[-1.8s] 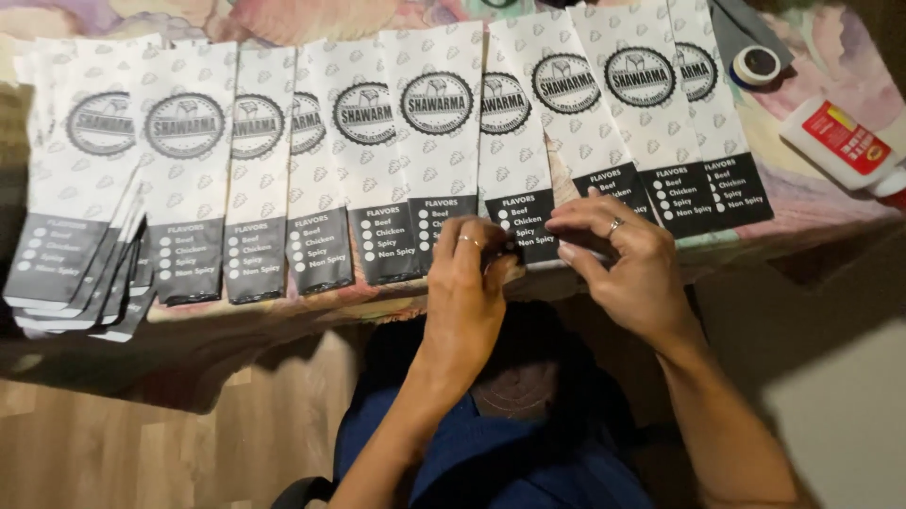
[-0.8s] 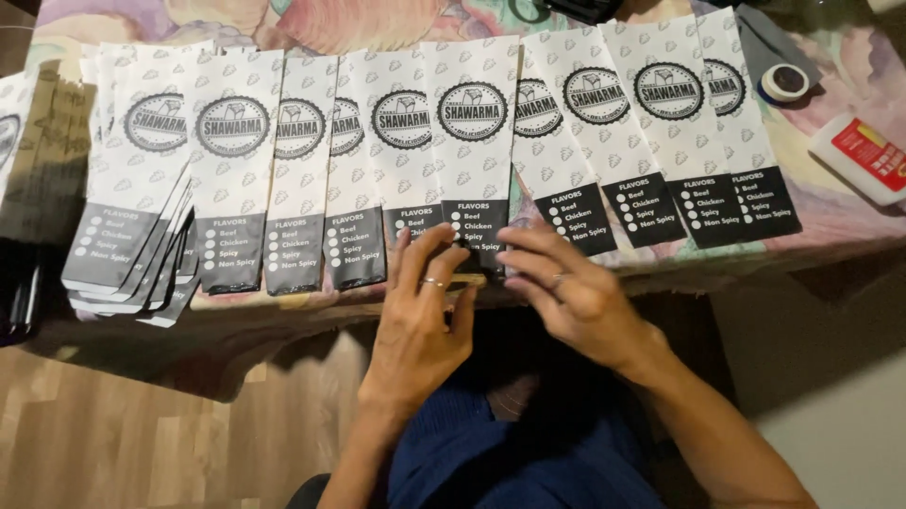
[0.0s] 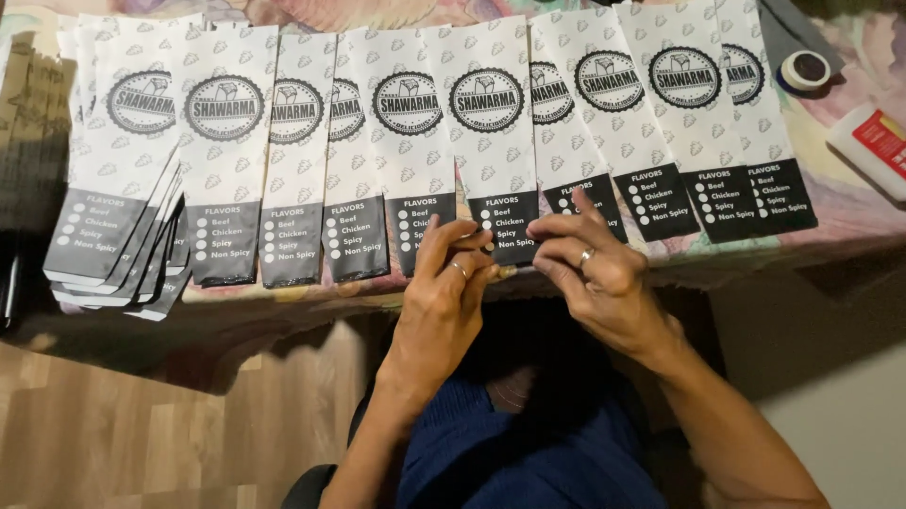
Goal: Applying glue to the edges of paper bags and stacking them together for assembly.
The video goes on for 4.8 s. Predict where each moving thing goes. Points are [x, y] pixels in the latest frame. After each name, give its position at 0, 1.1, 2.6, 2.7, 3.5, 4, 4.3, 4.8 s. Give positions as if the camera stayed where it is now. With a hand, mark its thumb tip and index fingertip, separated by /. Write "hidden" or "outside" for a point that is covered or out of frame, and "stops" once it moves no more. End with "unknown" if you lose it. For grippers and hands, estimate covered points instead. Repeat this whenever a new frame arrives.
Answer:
white and black shawarma paper bag: [415, 150] [415, 150] [415, 154] [415, 154] [416, 156] [430, 140] stops
left hand: [497, 262]/[488, 267] [493, 253]/[481, 246] [415, 264]/[400, 273] [412, 264]/[398, 272] [419, 257]/[397, 245] [369, 276]/[375, 268] [339, 287]/[324, 265] [341, 288]/[338, 284]
right hand: [528, 253]/[535, 256] [532, 253]/[525, 228] [443, 260]/[457, 267] [445, 263]/[460, 264] [447, 267]/[441, 247] [460, 259]/[445, 237] [396, 272]/[369, 260] [374, 280]/[375, 278]

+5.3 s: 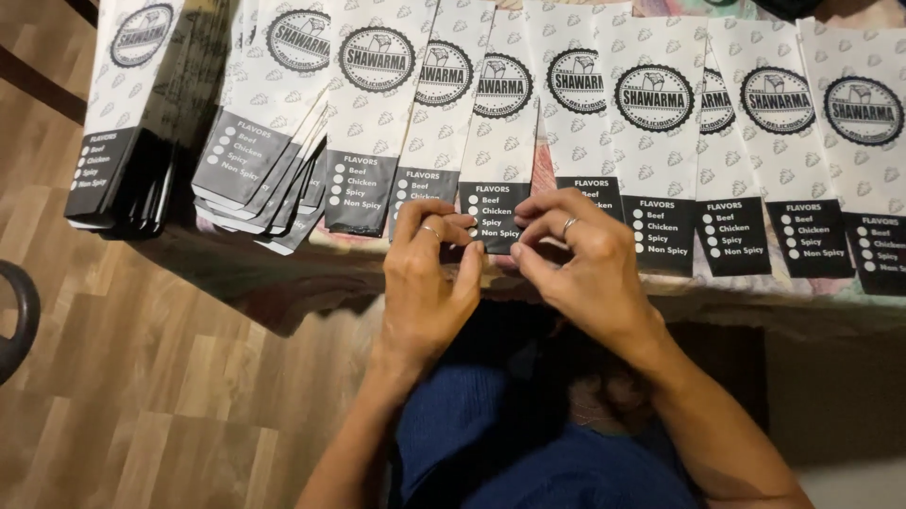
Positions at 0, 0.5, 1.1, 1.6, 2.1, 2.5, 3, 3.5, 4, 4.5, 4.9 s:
white and black shawarma paper bag: [369, 106] [369, 106] [369, 106] [369, 106] [369, 106] [369, 106] [369, 106] [387, 112] [407, 115] [387, 116] [394, 122]
left hand: [475, 241]/[465, 242] [466, 244]/[470, 224] [454, 240]/[467, 223] [399, 252]/[395, 224] [399, 242]/[395, 243] [405, 237]/[384, 227] [416, 232]/[387, 212] [384, 230]/[373, 204] [337, 264]/[340, 203] [347, 247]/[345, 226] [344, 246]/[349, 244]
right hand: [511, 242]/[522, 243] [519, 246]/[513, 229] [524, 247]/[513, 223] [430, 251]/[425, 234] [439, 243]/[444, 248] [440, 243]/[442, 223] [443, 248]/[432, 222] [440, 251]/[429, 223] [400, 247]/[375, 229] [381, 251]/[377, 234] [377, 250]/[383, 244]

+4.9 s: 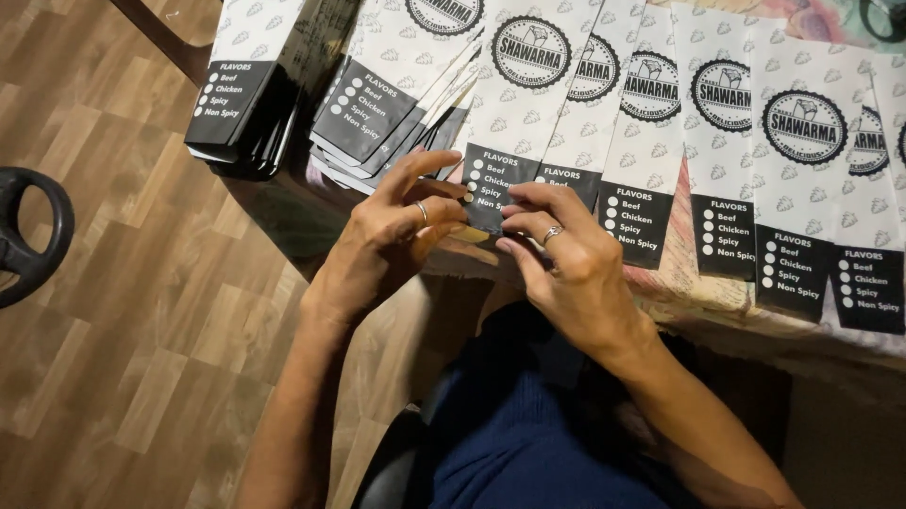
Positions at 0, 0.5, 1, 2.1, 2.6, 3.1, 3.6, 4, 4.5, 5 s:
left hand: [452, 222]/[460, 221] [460, 210]/[454, 217] [462, 208]/[446, 179] [454, 198]/[463, 193] [513, 269]/[507, 270] [641, 423]/[638, 387] [638, 399]/[642, 395] [652, 416]/[642, 371] [629, 399]/[635, 395] [646, 396]/[632, 389]
right hand: [495, 234]/[505, 228] [501, 218]/[508, 227] [493, 214]/[500, 198] [502, 229]/[505, 203] [738, 410]/[724, 362] [655, 430]/[657, 405] [664, 420]/[670, 418] [671, 423]/[673, 393] [684, 448]/[680, 435] [664, 418]/[671, 407]

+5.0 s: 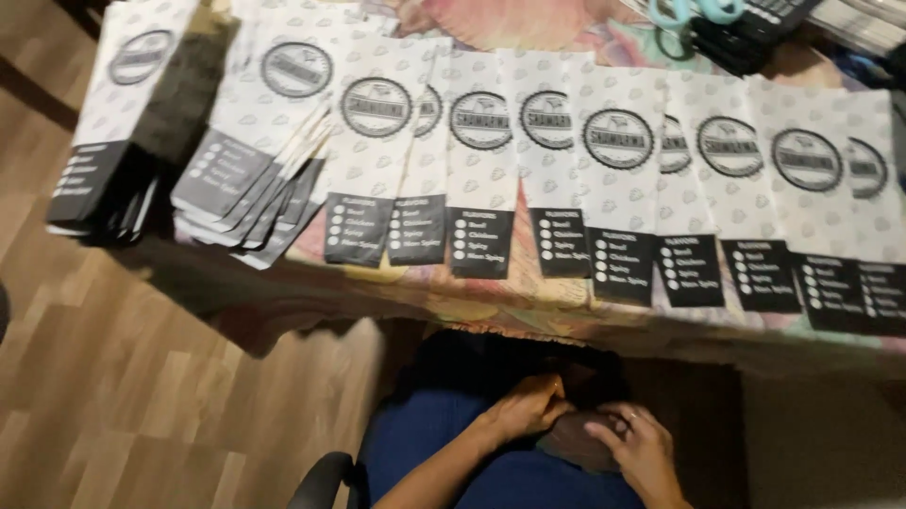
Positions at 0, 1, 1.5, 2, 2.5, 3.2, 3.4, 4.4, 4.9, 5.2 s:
white and black shawarma paper bag: [371, 148] [371, 148] [371, 148] [371, 148] [365, 150] [368, 150] [400, 152] hidden hidden hidden
left hand: [571, 403]/[559, 398] [532, 310]/[499, 334] [538, 263]/[515, 237] [370, 256]/[346, 265] [338, 246]/[279, 257] [320, 248]/[267, 257] [300, 263]/[293, 268] [566, 229]/[506, 153] [574, 424]/[579, 377] [582, 449]/[591, 386]
right hand: [591, 421]/[597, 410] [605, 345]/[600, 344] [561, 270]/[556, 258] [524, 263]/[512, 259] [347, 261]/[349, 251] [361, 268]/[361, 247] [377, 281]/[378, 244] [726, 271]/[800, 202] [594, 426]/[590, 388] [625, 455]/[618, 416]

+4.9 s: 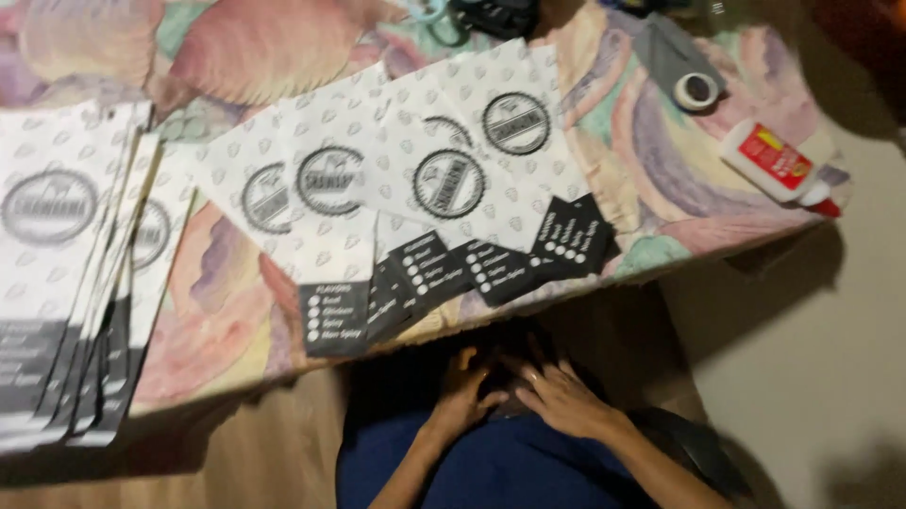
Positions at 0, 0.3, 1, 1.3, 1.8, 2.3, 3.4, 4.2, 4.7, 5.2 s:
bunch of shawarma paper bags: [422, 212] [422, 212] [422, 212] [422, 212] [428, 174] [398, 178] [368, 185] [365, 184] [357, 181] [354, 179]
left hand: [506, 392]/[496, 349] [522, 408]/[514, 347] [500, 408]/[496, 380] [464, 391]/[441, 378] [401, 240]/[318, 210] [395, 235]/[304, 204] [365, 275]/[312, 235] [398, 288]/[358, 252] [443, 324]/[371, 243] [347, 211]/[349, 205]
right hand: [519, 390]/[507, 355] [554, 401]/[540, 368] [565, 379]/[573, 379] [595, 281]/[604, 267] [484, 194]/[539, 115] [433, 217]/[445, 118] [428, 173]/[435, 148] [395, 195]/[436, 156] [387, 220]/[396, 159] [417, 211]/[387, 149]

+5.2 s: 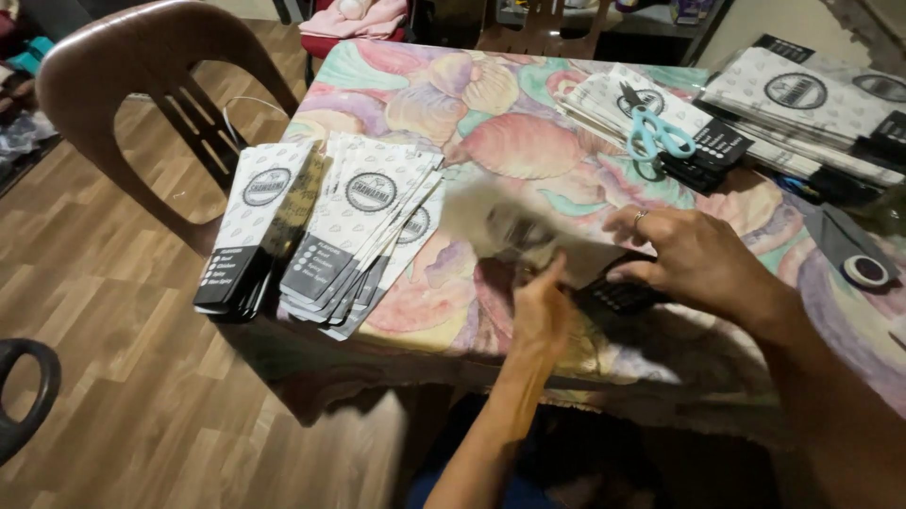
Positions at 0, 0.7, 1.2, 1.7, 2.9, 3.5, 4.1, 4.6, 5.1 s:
bunch of shawarma paper bags: [549, 250] [578, 258] [569, 252] [641, 276] [640, 287] [659, 288] [659, 300] [644, 306] [657, 304]
left hand: [566, 261]/[563, 259] [565, 267]/[549, 261] [505, 284]/[491, 276] [519, 274]/[521, 235] [564, 287]/[534, 248] [571, 315]/[530, 255] [573, 311]/[535, 253] [579, 311]/[544, 253] [579, 307]/[554, 254]
right hand: [619, 277]/[612, 230] [672, 300]/[671, 242] [677, 293]/[701, 256] [725, 280]/[752, 260] [714, 315]/[740, 278] [794, 291]/[805, 282] [755, 325]/[791, 287] [876, 324]/[817, 274] [778, 336]/[781, 322]

